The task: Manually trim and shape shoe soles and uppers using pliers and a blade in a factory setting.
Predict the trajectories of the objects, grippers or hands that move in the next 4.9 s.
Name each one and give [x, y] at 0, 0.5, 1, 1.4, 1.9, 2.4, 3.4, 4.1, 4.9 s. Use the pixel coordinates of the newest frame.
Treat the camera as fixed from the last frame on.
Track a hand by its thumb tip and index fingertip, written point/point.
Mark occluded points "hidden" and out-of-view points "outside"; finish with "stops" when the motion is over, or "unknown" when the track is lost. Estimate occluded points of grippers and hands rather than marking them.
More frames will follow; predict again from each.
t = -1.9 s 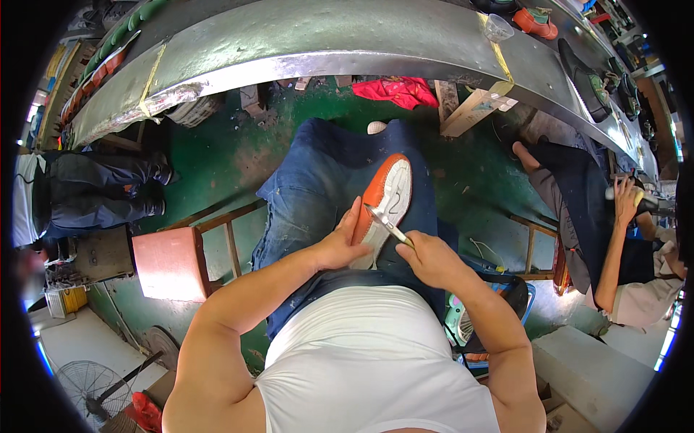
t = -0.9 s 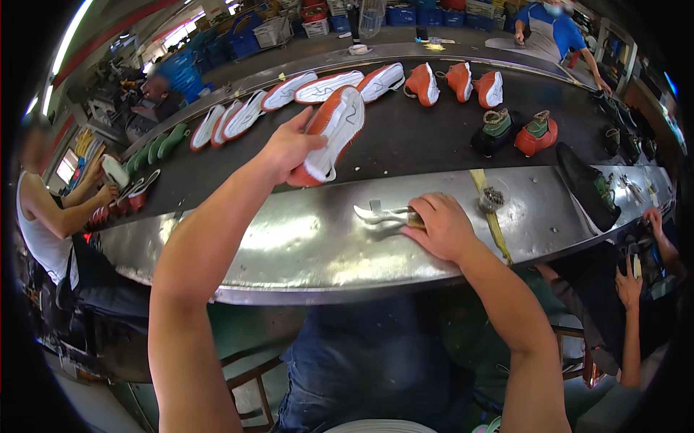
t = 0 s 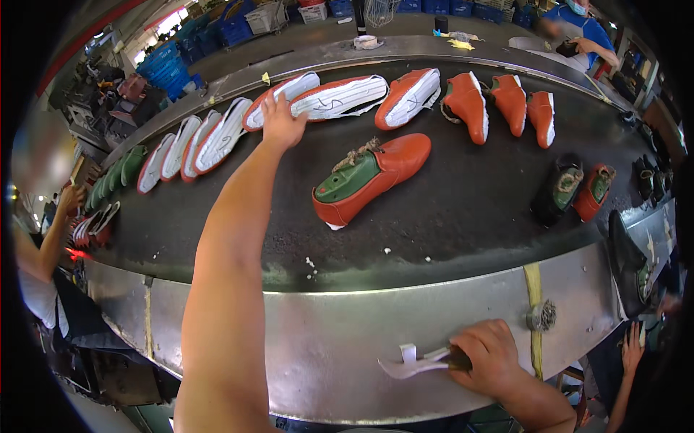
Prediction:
metal lasting pliers: [425, 363] [427, 369] [418, 350] [411, 331] [417, 409] outside outside outside outside
orange shoe with loose white lining: [338, 99] [310, 106] [269, 178] [200, 362] [214, 412] outside outside outside outside
orange shoe with loose white lining: [281, 95] [288, 91] [254, 148] [181, 290] [179, 300] stops
left hand: [306, 113]/[279, 93] [291, 116]/[272, 114] [257, 193]/[238, 190] [204, 370]/[176, 330] [244, 354]/[234, 310] outside outside outside outside
right hand: [452, 368]/[455, 343] [445, 370]/[455, 345] [435, 361]/[444, 339] [425, 345]/[439, 325] [428, 421]/[446, 409] outside outside outside outside

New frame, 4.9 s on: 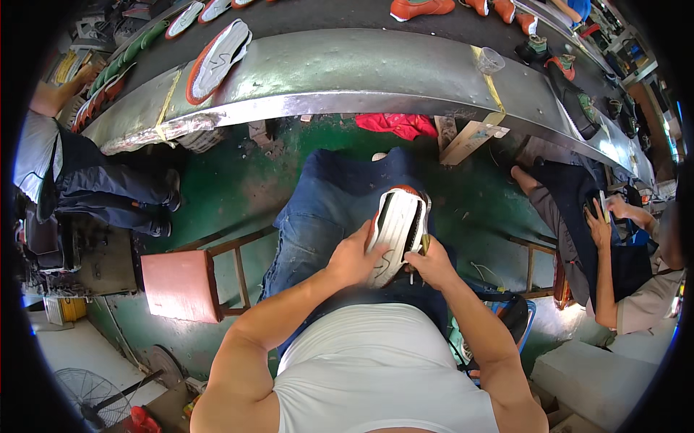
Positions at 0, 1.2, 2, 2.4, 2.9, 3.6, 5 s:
metal lasting pliers: [424, 233] [404, 236] [434, 200] [411, 230] [424, 241] [410, 208] [453, 229]
orange shoe with loose white lining: [395, 235] [393, 231] [391, 233] [394, 233] [386, 236] [355, 236] [370, 231]
left hand: [385, 246]/[371, 223] [370, 236]/[367, 218] [379, 246]/[389, 221] [381, 254]/[386, 222] [373, 254]/[363, 216] [331, 262]/[337, 222] [397, 204]/[383, 185]
right hand: [408, 254]/[407, 244] [420, 255]/[423, 240] [432, 220]/[431, 226] [414, 241]/[425, 244] [425, 269]/[427, 262] [427, 230]/[428, 221] [448, 250]/[447, 244]

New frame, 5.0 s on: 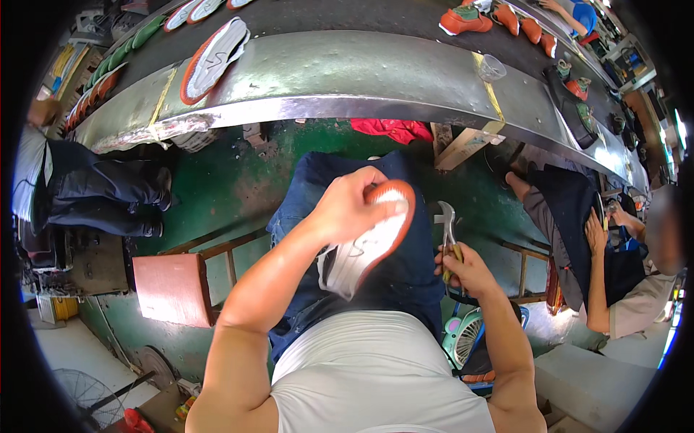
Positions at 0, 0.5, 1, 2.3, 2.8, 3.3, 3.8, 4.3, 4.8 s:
metal lasting pliers: [449, 236] [398, 256] [396, 250] [404, 249] [392, 237] [380, 278] [394, 289] [389, 256] [408, 230]
orange shoe with loose white lining: [367, 238] [377, 240] [379, 241] [376, 241] [377, 242] [377, 242] [382, 244] [376, 240] [371, 239]
left hand: [394, 212]/[380, 192] [361, 237]/[359, 237] [361, 239]/[355, 248] [375, 240]/[382, 216] [376, 240]/[357, 213] [383, 240]/[378, 225] [374, 263]/[362, 231] [372, 273]/[355, 236] [365, 268]/[351, 232]
right hand: [444, 257]/[442, 250] [410, 282]/[406, 269] [408, 270]/[407, 253] [407, 263]/[401, 270] [399, 245]/[407, 251] [400, 295]/[402, 277] [414, 303]/[415, 293] [396, 266]/[404, 267] [412, 233]/[405, 245]

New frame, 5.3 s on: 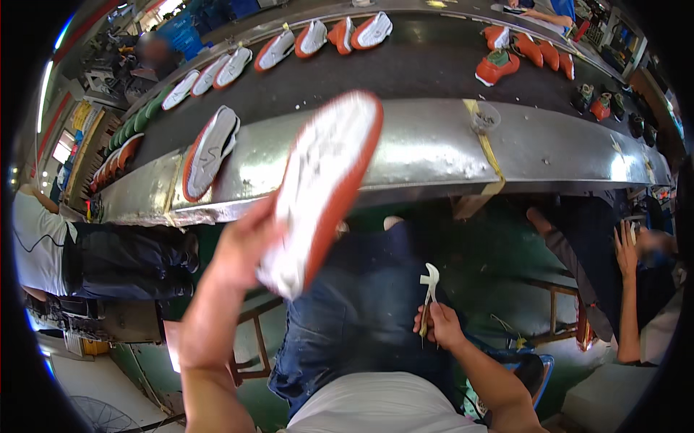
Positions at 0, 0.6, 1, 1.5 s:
orange shoe with loose white lining: [320, 193] [334, 62] stops
orange shoe with loose white lining: [211, 153] [211, 153] [207, 159] [234, 235]
left hand: [293, 221]/[301, 183] [318, 104]/[316, 99] [224, 129]/[215, 118] [232, 233]/[214, 180]

